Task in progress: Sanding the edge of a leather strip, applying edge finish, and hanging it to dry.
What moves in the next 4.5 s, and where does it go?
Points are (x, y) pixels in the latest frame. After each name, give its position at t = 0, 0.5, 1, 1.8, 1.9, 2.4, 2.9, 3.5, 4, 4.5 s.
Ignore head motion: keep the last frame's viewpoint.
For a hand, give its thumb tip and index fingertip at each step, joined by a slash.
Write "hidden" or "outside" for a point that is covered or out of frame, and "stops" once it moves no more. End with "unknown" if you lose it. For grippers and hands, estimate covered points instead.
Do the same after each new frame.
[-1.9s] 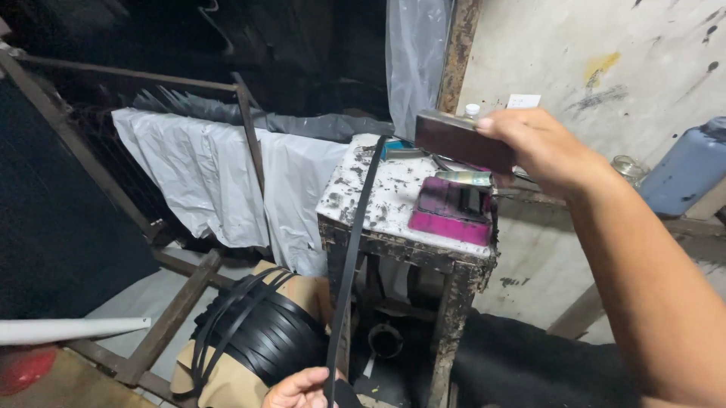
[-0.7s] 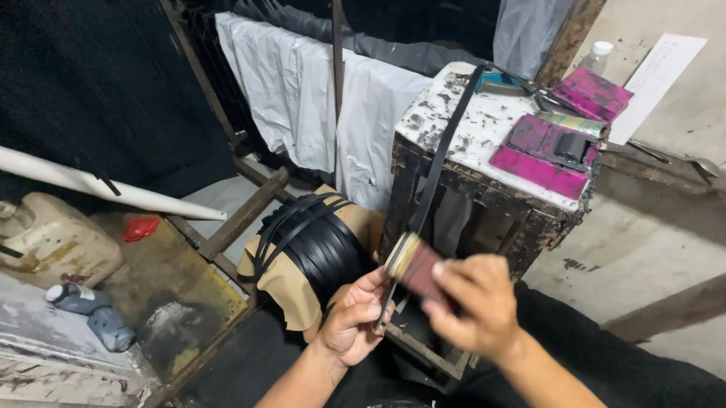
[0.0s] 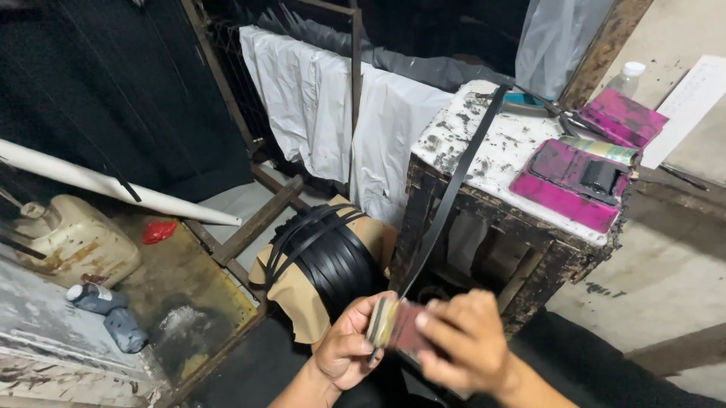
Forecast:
black leather strip: (429, 241) (440, 229) (431, 235) (427, 236) (427, 236) (427, 234) (429, 225) (427, 233) (431, 238) (426, 240)
reddish-brown sanding block: (405, 328) (452, 275) (434, 301) (401, 353) (424, 306) (411, 319) (447, 266) (418, 312) (414, 321) (417, 307)
left hand: (373, 341)/(395, 299) (387, 330)/(406, 287) (385, 335)/(402, 292) (382, 337)/(398, 297) (379, 336)/(396, 299) (380, 320)/(396, 279) (375, 328)/(399, 289) (384, 318)/(403, 274) (384, 327)/(403, 284) (386, 313)/(402, 283)
right hand: (425, 336)/(429, 308) (444, 316)/(458, 289) (446, 323)/(453, 297) (424, 360)/(423, 333) (437, 327)/(441, 302) (427, 343)/(430, 313) (443, 302)/(456, 275) (433, 331)/(439, 300) (432, 346)/(435, 317) (436, 326)/(439, 298)

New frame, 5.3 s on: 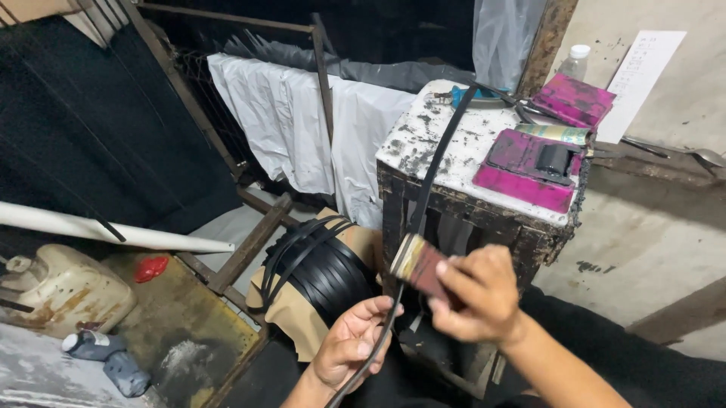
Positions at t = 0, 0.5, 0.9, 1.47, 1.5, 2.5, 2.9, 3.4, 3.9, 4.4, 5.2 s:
black leather strip: (414, 229) (406, 251) (407, 247) (405, 253) (407, 253) (407, 254) (404, 255) (401, 285) (404, 259) (404, 245) (401, 259)
reddish-brown sanding block: (427, 270) (386, 361) (414, 291) (387, 353) (386, 359) (389, 348) (386, 353) (426, 271) (384, 355) (415, 282) (401, 314)
left hand: (370, 340)/(389, 304) (373, 341)/(386, 290) (366, 350)/(387, 301) (378, 323)/(383, 304) (378, 324)/(385, 299) (377, 323)/(385, 306) (367, 342)/(383, 297) (372, 337)/(386, 313) (371, 339)/(386, 293) (359, 347)/(384, 305) (372, 339)/(388, 295)
right hand: (430, 312)/(434, 280) (410, 369)/(409, 338) (427, 318)/(432, 291) (411, 366)/(409, 334) (411, 369)/(408, 339) (414, 364)/(411, 332) (410, 362)/(408, 330) (430, 310)/(435, 280) (409, 367)/(406, 335) (422, 318)/(425, 288) (416, 345)/(417, 313)

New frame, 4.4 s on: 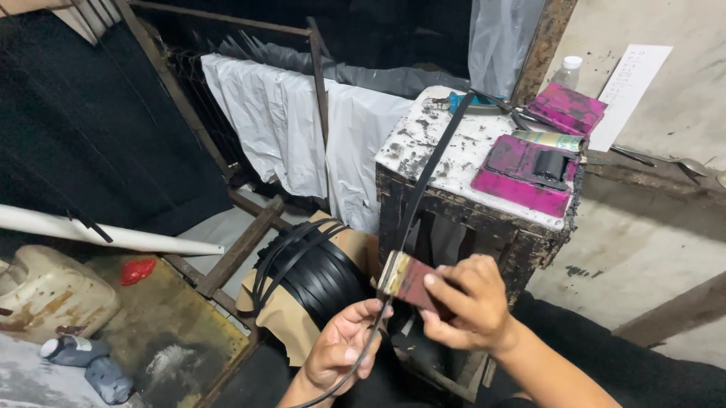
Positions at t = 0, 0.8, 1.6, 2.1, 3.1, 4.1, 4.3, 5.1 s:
black leather strip: (403, 247) (400, 262) (401, 263) (412, 235) (417, 237) (417, 235) (405, 252) (406, 252)
reddish-brown sanding block: (415, 284) (401, 316) (389, 350) (428, 272) (427, 278) (429, 273) (389, 358) (413, 297)
left hand: (358, 350)/(382, 307) (371, 343)/(386, 298) (374, 336)/(386, 289) (365, 341)/(384, 296) (371, 335)/(384, 313) (371, 344)/(392, 304) (376, 324)/(387, 301) (370, 344)/(387, 299)
right hand: (423, 321)/(426, 290) (417, 348)/(418, 316) (413, 360)/(412, 329) (431, 312)/(436, 283) (432, 318)/(438, 285) (436, 311)/(441, 282) (414, 371)/(411, 340) (428, 321)/(431, 294)

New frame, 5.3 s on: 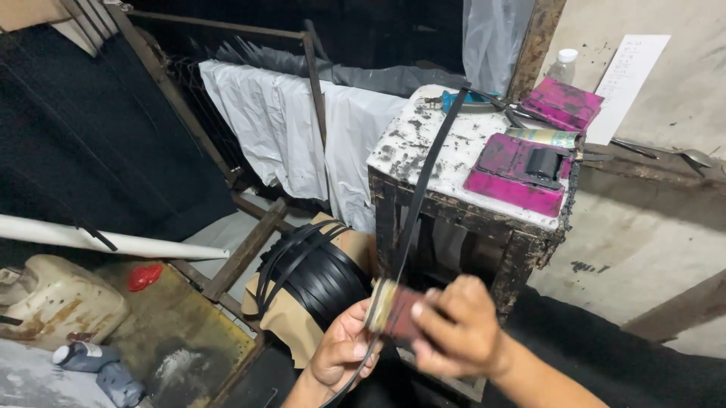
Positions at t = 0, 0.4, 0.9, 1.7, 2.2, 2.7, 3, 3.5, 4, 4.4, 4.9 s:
black leather strip: (402, 258) (393, 271) (390, 293) (385, 303) (386, 289) (375, 302) (377, 294) (373, 297) (378, 297) (381, 292) (384, 292)
reddish-brown sanding block: (402, 313) (391, 343) (422, 274) (413, 282) (376, 345) (407, 282) (394, 304) (395, 301) (379, 344) (373, 357) (411, 269)
left hand: (366, 347)/(385, 303) (374, 325)/(381, 305) (368, 343)/(386, 291) (368, 332)/(388, 289) (360, 341)/(377, 293) (364, 332)/(376, 288) (358, 344)/(376, 289) (359, 345)/(378, 292) (367, 318)/(374, 298) (364, 333)/(376, 289) (366, 333)/(380, 296)
right hand: (420, 333)/(421, 306) (413, 361)/(410, 329) (426, 312)/(432, 281) (418, 323)/(420, 293) (399, 353)/(396, 323) (415, 313)/(416, 285) (410, 326)/(411, 299) (408, 334)/(405, 305) (401, 361)/(398, 331) (400, 364)/(394, 333) (418, 303)/(419, 273)

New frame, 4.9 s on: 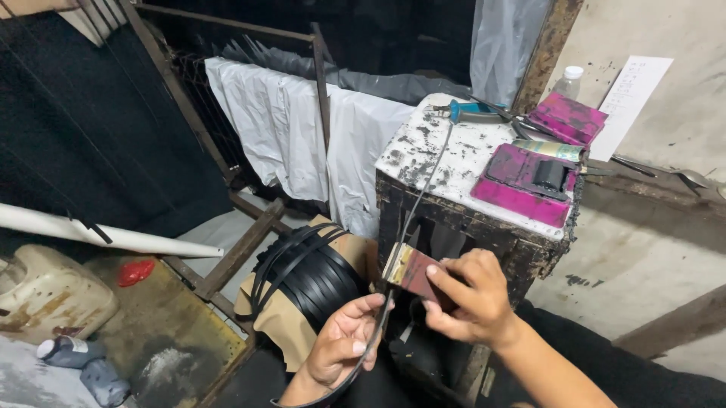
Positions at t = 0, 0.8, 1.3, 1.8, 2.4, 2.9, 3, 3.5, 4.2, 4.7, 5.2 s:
black leather strip: (388, 299) (368, 315) (358, 324) (365, 314) (368, 316) (374, 311) (377, 305) (375, 304) (363, 346) (371, 329) (357, 362)
reddish-brown sanding block: (419, 277) (406, 305) (388, 305) (408, 272) (394, 285) (371, 344) (378, 335) (385, 331) (390, 313) (403, 298) (391, 328)
left hand: (369, 340)/(383, 303) (359, 334)/(372, 288) (352, 318)/(360, 292) (356, 328)/(368, 283) (359, 339)/(372, 294) (352, 340)/(375, 296) (355, 343)/(375, 300) (361, 331)/(377, 291) (359, 341)/(378, 293) (367, 330)/(379, 293) (366, 340)/(379, 293)
right hand: (424, 311)/(428, 281) (419, 331)/(420, 299) (401, 331)/(400, 298) (409, 305)/(417, 274) (406, 315)/(404, 289) (395, 358)/(390, 331) (399, 346)/(395, 317) (405, 345)/(401, 316) (409, 329)/(406, 303) (413, 326)/(413, 296) (409, 352)/(406, 324)

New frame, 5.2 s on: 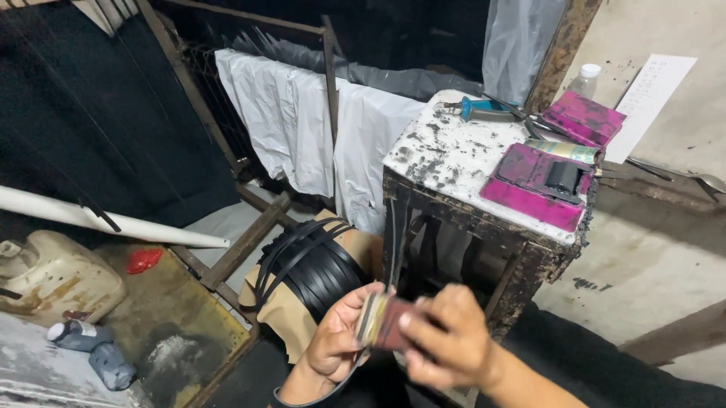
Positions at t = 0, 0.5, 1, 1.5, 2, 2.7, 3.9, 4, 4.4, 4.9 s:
black leather strip: (357, 357) (356, 368) (376, 339) (374, 329) (376, 340) (375, 342) (351, 375) (363, 354) (362, 333) (332, 328)
reddish-brown sanding block: (392, 324) (393, 327) (420, 285) (380, 366) (428, 279) (421, 287) (385, 336) (419, 273) (431, 263) (419, 283)
left hand: (367, 335)/(382, 288) (365, 345)/(387, 301) (371, 337)/(387, 288) (367, 341)/(383, 295) (365, 346)/(387, 303) (369, 347)/(388, 295) (359, 355)/(384, 304) (357, 359)/(379, 307) (356, 345)/(367, 307) (335, 334)/(340, 294)
right hand: (409, 350)/(408, 321) (412, 345)/(410, 317) (421, 323)/(424, 295) (406, 380)/(398, 345) (433, 314)/(436, 285) (428, 324)/(430, 296) (413, 351)/(409, 318) (431, 306)/(434, 276) (435, 290)/(446, 257) (425, 299)/(417, 262)

